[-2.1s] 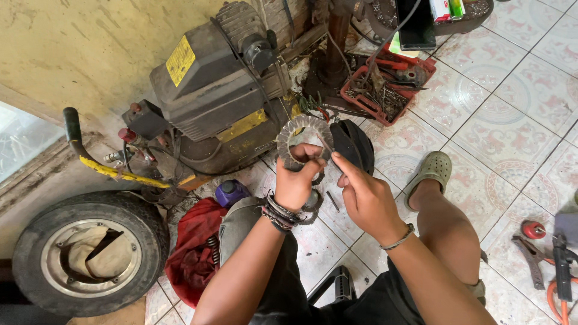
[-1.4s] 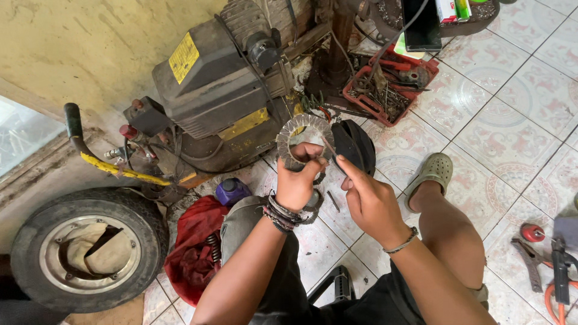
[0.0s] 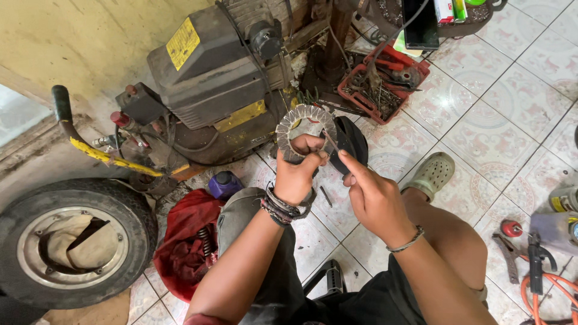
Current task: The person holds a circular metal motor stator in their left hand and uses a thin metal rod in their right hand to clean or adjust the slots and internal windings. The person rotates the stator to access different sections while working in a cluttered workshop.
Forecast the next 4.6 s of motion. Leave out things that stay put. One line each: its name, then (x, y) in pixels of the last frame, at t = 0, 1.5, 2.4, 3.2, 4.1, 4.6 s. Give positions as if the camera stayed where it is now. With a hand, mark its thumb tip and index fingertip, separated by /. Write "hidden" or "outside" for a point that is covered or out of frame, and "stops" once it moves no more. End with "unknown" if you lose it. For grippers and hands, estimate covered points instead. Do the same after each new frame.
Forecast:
slotted circular metal ring: (306, 134) (315, 143) (303, 138) (296, 131) (296, 132) (301, 134)
thin flat metal rod: (341, 153) (342, 158) (338, 159) (361, 160) (341, 161) (340, 160)
left hand: (323, 152)/(324, 146) (332, 162)/(332, 153) (322, 155)/(322, 147) (312, 150)/(313, 144) (314, 150)/(315, 143) (318, 153)/(319, 145)
right hand: (359, 178)/(340, 154) (358, 182)/(341, 159) (355, 185)/(338, 160) (369, 180)/(360, 155) (358, 187)/(340, 163) (360, 188)/(339, 162)

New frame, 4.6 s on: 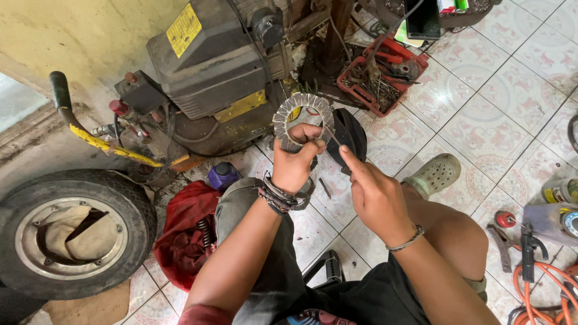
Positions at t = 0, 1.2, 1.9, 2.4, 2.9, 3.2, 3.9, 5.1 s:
slotted circular metal ring: (303, 123) (312, 129) (310, 127) (302, 125) (307, 127) (295, 122) (306, 124) (318, 131)
thin flat metal rod: (342, 148) (342, 142) (342, 144) (340, 145) (342, 144) (341, 149) (355, 145) (345, 135)
left hand: (320, 141)/(322, 134) (330, 146)/(330, 138) (328, 146)/(328, 139) (320, 141)/(321, 135) (326, 144)/(326, 138) (313, 139)/(314, 132) (321, 140)/(322, 135) (334, 148)/(335, 142)
right hand: (362, 175)/(342, 149) (360, 169)/(340, 142) (358, 168)/(335, 140) (358, 170)/(335, 144) (361, 169)/(339, 144) (360, 173)/(338, 150) (367, 166)/(354, 143) (356, 161)/(339, 130)

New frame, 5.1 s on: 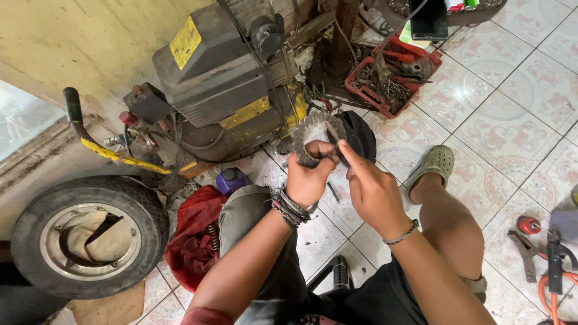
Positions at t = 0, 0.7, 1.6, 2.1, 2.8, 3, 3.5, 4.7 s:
slotted circular metal ring: (319, 140) (296, 131) (286, 127) (308, 134) (328, 147) (325, 144) (312, 136) (326, 143)
thin flat metal rod: (343, 145) (340, 152) (351, 156) (371, 149) (404, 155) (403, 156) (413, 159) (414, 160)
left hand: (335, 157)/(336, 151) (315, 146)/(316, 140) (306, 143)/(304, 135) (325, 156)/(325, 149) (330, 163)/(334, 153) (330, 163)/(333, 154) (327, 160)/(329, 154) (334, 168)/(338, 158)
right hand: (356, 171)/(337, 140) (359, 180)/(337, 151) (367, 176)/(350, 155) (377, 160)/(369, 139) (382, 154)/(372, 149) (389, 151)/(375, 147) (380, 155)/(375, 155) (369, 159)/(365, 157)

